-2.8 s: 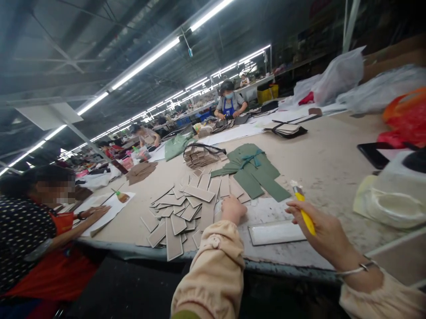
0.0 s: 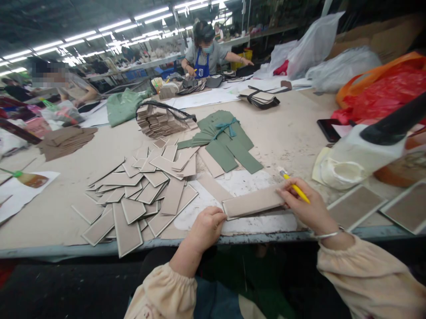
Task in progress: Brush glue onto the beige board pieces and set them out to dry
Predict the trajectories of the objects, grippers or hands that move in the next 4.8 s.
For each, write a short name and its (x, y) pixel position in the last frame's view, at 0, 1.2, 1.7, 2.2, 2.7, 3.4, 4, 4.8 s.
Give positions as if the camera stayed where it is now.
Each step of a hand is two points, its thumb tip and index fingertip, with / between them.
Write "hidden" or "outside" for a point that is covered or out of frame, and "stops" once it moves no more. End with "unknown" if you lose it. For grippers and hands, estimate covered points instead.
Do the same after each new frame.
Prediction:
yellow-handled glue brush: (294, 186) (286, 188) (284, 189) (283, 189) stops
right hand: (279, 191)/(281, 190) (275, 191)/(276, 190) (274, 191)/(275, 190) (274, 191)/(274, 191) stops

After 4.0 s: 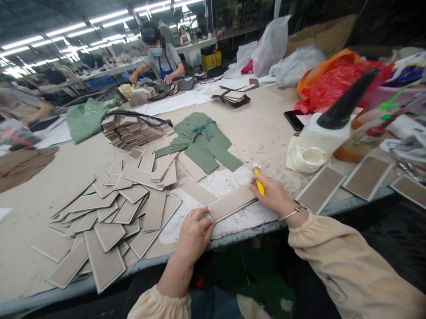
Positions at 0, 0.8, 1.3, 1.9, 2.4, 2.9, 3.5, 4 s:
yellow-handled glue brush: (259, 183) (259, 183) (259, 183) (259, 184) (259, 184) (263, 183) (256, 183) (239, 198)
right hand: (253, 186)/(251, 185) (253, 185)/(251, 184) (253, 186)/(252, 184) (252, 186)/(251, 184) (253, 187)/(252, 184) (257, 185)/(255, 183) (250, 190)/(249, 189) (230, 219)/(233, 203)

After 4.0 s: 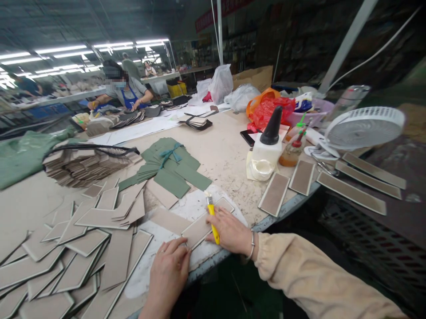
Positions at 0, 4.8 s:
yellow-handled glue brush: (212, 218) (233, 207)
beige rectangular board piece: (204, 227) (191, 235)
right hand: (206, 243)/(207, 225) (227, 219)/(227, 209)

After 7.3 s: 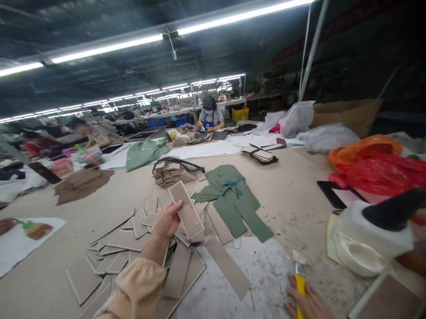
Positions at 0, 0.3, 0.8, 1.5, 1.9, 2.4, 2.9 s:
yellow-handled glue brush: hidden (300, 292) outside outside hidden hidden hidden
beige rectangular board piece: (186, 210) (234, 264) outside outside outside outside outside
pale-edged white backing piece: (186, 210) (234, 264) outside outside outside outside outside
left hand: (180, 200)/(180, 198) (234, 255)/(233, 246) (347, 318)/(321, 288) outside unknown

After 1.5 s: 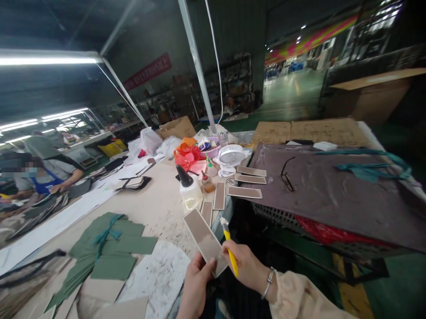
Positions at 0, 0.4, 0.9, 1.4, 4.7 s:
yellow-handled glue brush: (230, 248) (251, 243) (278, 226) (286, 230) hidden
beige rectangular board piece: (206, 241) (228, 234) (239, 221) (240, 214) (229, 184)
pale-edged white backing piece: (206, 241) (228, 234) (239, 221) (240, 214) (229, 184)
left hand: (217, 259)/(216, 249) (237, 249)/(236, 242) (247, 230)/(245, 225) (243, 224)/(243, 218) (223, 187)/(222, 188)
right hand: (225, 255)/(224, 257) (247, 249)/(244, 250) (270, 229)/(269, 227) (278, 236)/(276, 231) unknown

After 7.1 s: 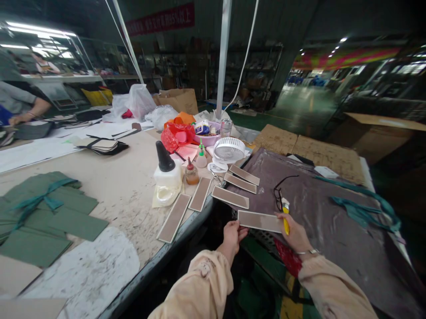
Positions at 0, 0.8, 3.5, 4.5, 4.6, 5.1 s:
yellow-handled glue brush: (286, 217) (271, 220) outside outside (5, 298) (53, 270)
beige rectangular board piece: (262, 222) (253, 217) (256, 219) stops
pale-edged white backing piece: (262, 222) (253, 217) (256, 219) stops
right hand: (282, 223)/(278, 218) (264, 225)/(263, 222) outside outside outside (26, 306)/(14, 301)

